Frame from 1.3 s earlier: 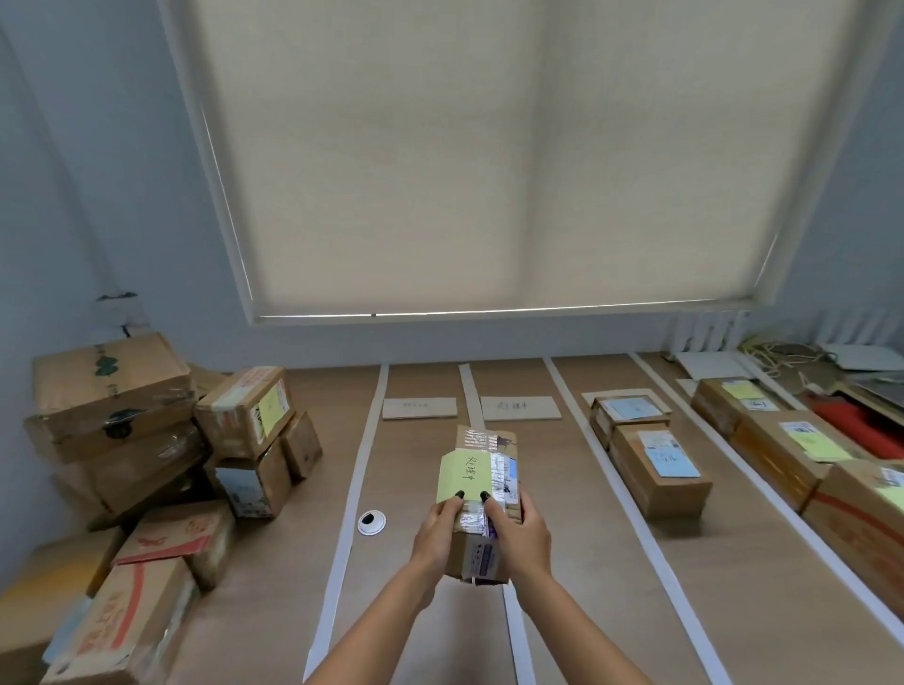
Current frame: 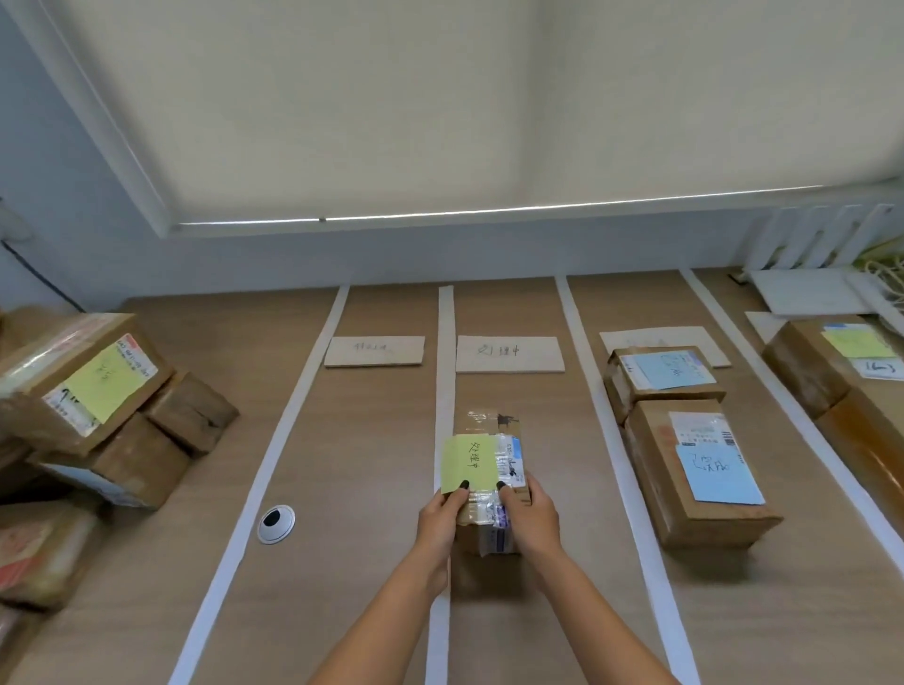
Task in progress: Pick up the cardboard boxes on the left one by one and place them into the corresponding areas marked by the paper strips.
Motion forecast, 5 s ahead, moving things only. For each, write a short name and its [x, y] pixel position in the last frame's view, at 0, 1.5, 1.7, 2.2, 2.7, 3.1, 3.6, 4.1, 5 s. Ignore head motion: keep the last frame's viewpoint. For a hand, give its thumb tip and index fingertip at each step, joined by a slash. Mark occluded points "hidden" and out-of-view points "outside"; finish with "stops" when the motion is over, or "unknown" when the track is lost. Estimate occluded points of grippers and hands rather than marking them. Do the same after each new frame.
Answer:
small cardboard box with yellow note and purple-printed tape: [486, 480] [485, 389] stops
left hand: [465, 494]/[475, 491] [369, 450]/[358, 415] [251, 474]/[252, 429] outside outside outside outside outside outside
right hand: [503, 488]/[503, 469] [437, 442]/[458, 396] [308, 470]/[339, 412] outside outside outside outside outside outside/[39, 329]

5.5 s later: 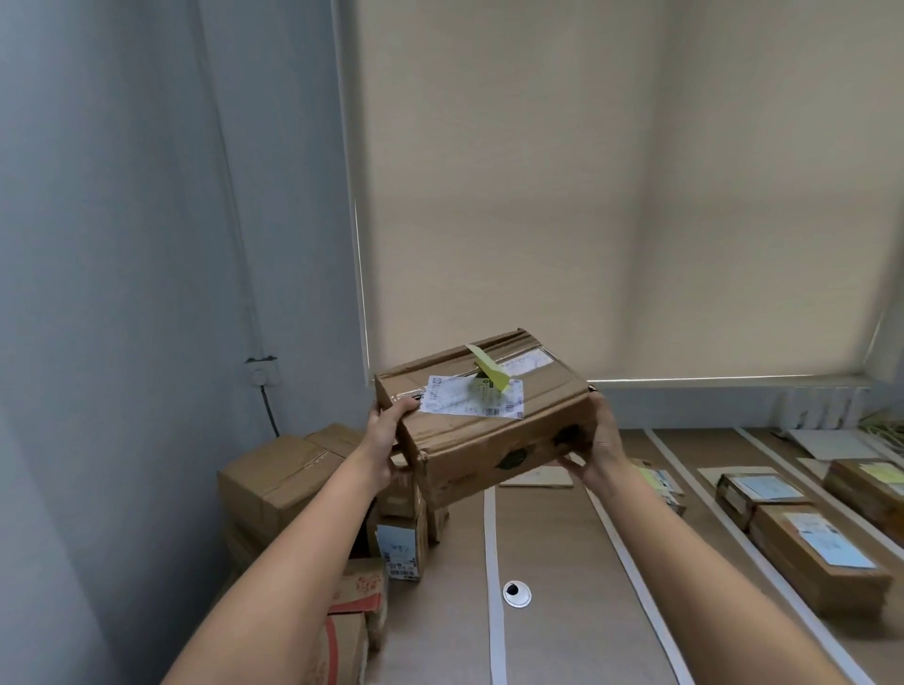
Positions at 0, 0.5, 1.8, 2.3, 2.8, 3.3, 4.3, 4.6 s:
large cardboard box with green leaf logos: [487, 417] [490, 463] [806, 533] outside outside outside outside outside
left hand: [419, 402]/[408, 406] [412, 421]/[419, 430] [769, 500]/[752, 491] outside outside outside outside outside
right hand: [578, 394]/[569, 407] [556, 430]/[552, 450] outside outside outside outside outside outside

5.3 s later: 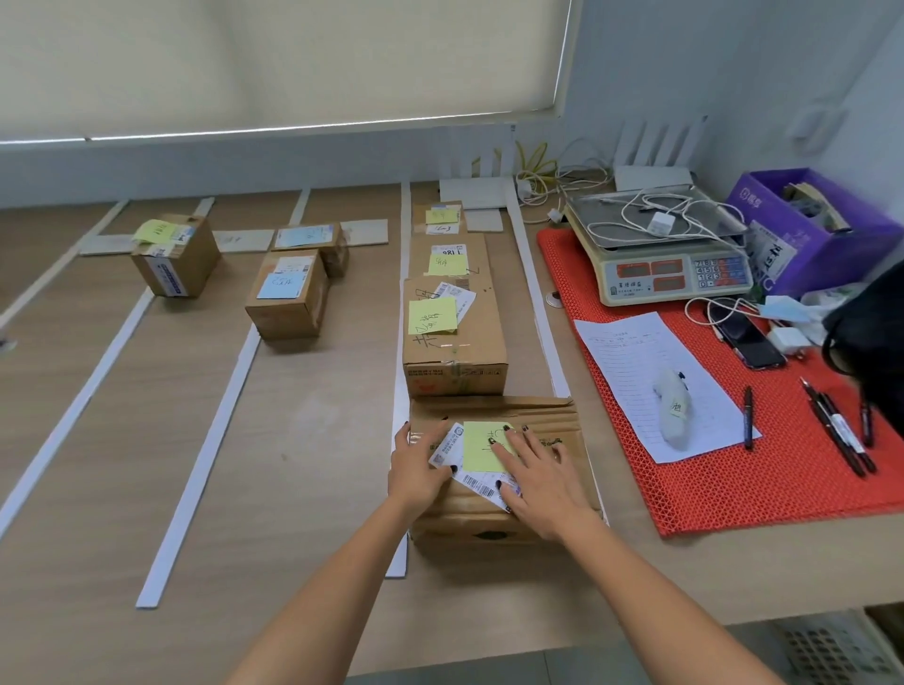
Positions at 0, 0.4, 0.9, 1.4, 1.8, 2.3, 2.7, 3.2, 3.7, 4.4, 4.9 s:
large cardboard box with green leaf logos: [494, 468] [494, 464] [547, 445] stops
left hand: [449, 464]/[444, 418] [434, 451]/[415, 413] [290, 375]/[286, 344] [1, 337]/[13, 302] outside outside outside outside outside outside outside
right hand: [499, 477]/[494, 436] [499, 462]/[498, 422] [363, 398]/[367, 365] [100, 346]/[129, 305] outside outside outside outside outside outside outside

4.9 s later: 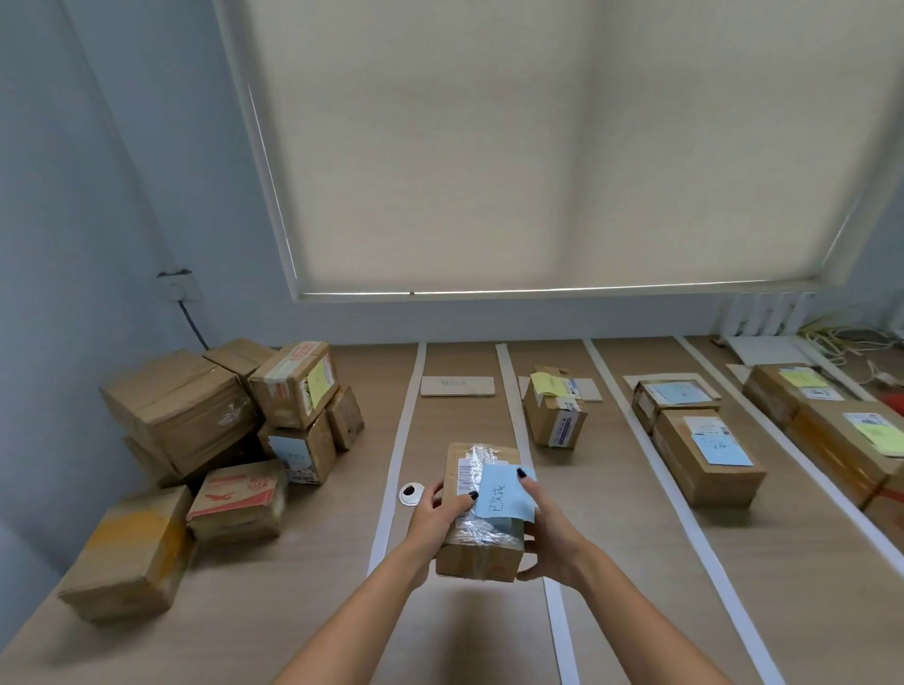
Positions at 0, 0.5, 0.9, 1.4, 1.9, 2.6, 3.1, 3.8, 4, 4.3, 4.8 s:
cardboard box with red stripe and blue note: [482, 511] [560, 525] [713, 529] [825, 541] [828, 452] [784, 446] stops
left hand: [471, 492]/[452, 481] [556, 509]/[533, 497] [714, 516]/[677, 500] [836, 532]/[785, 518] [835, 450]/[790, 433] [781, 434]/[753, 428] [782, 453]/[747, 430] [565, 483]/[537, 443] [505, 494]/[489, 452] [445, 520]/[436, 475] [271, 535]/[271, 491]
right hand: [512, 478]/[497, 505] [586, 519]/[581, 525] [749, 519]/[734, 522] [871, 538]/[853, 537] [862, 450]/[848, 450] [815, 447]/[814, 443] [859, 444]/[855, 426] [638, 485]/[629, 453] [556, 493]/[550, 460] [483, 505]/[480, 474] [308, 533]/[314, 504]

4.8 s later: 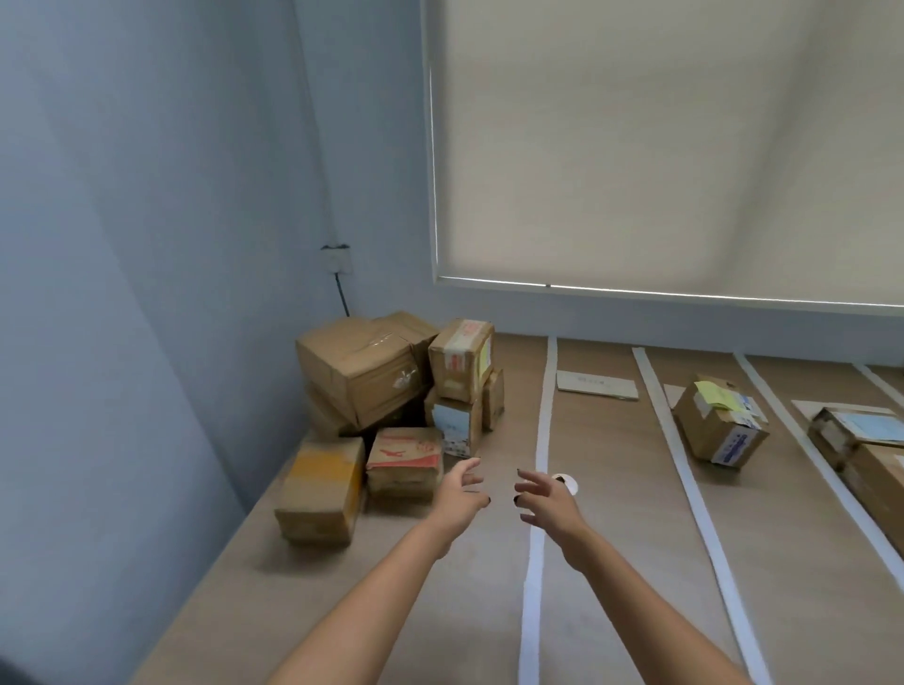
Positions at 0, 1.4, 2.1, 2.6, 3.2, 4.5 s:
cardboard box with orange tape: [321, 489] [314, 496] [551, 523] [580, 528] [638, 538] [733, 510]
left hand: [486, 497]/[478, 456] [271, 490]/[272, 477] [483, 498]/[508, 501] [544, 501]/[540, 481] [629, 514]/[619, 489] [748, 492]/[726, 470]
right hand: [520, 502]/[516, 476] [317, 495]/[335, 478] [634, 548]/[610, 531] [645, 536]/[642, 498] [700, 539]/[709, 507] [808, 511]/[812, 496]

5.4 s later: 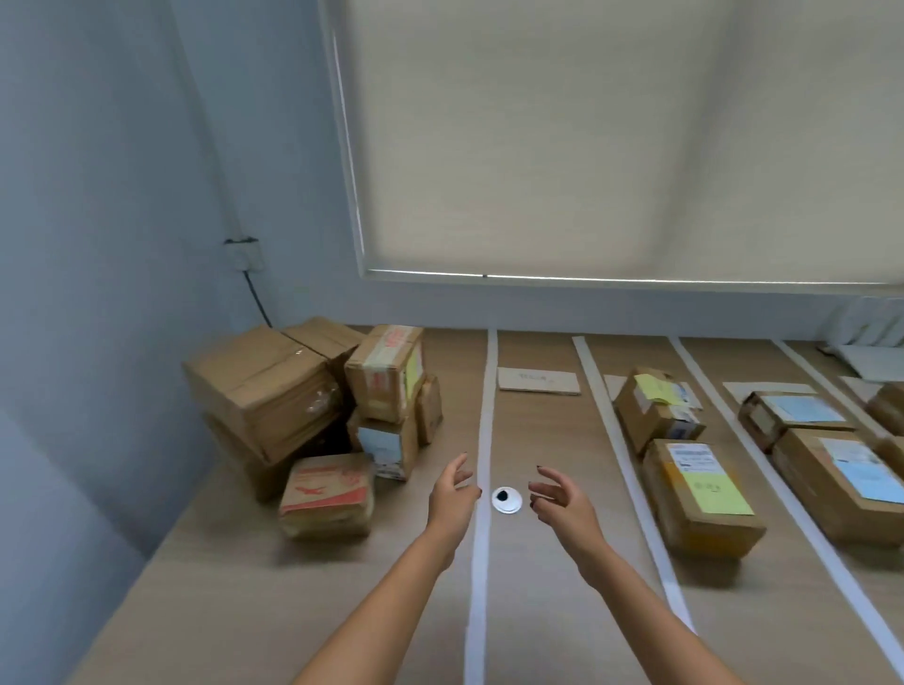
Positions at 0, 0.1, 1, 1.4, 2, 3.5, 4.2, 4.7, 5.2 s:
small cardboard box with red airplane print: [328, 494] [328, 494] [334, 493] [333, 484] [448, 486] [556, 545] [532, 414] [529, 389] [529, 389]
left hand: [473, 491]/[467, 456] [422, 488]/[419, 453] [289, 512]/[285, 499] [286, 508]/[289, 488] [391, 472]/[387, 441] [526, 565]/[514, 538] [509, 423]/[502, 404] [500, 392]/[487, 381] [487, 347]/[478, 327]
right hand: [536, 505]/[534, 472] [482, 506]/[482, 473] [346, 510]/[354, 487] [343, 499]/[361, 465] [493, 489]/[509, 441] [597, 560]/[590, 540] [565, 424]/[566, 419] [567, 394]/[575, 385] [541, 370]/[546, 352]

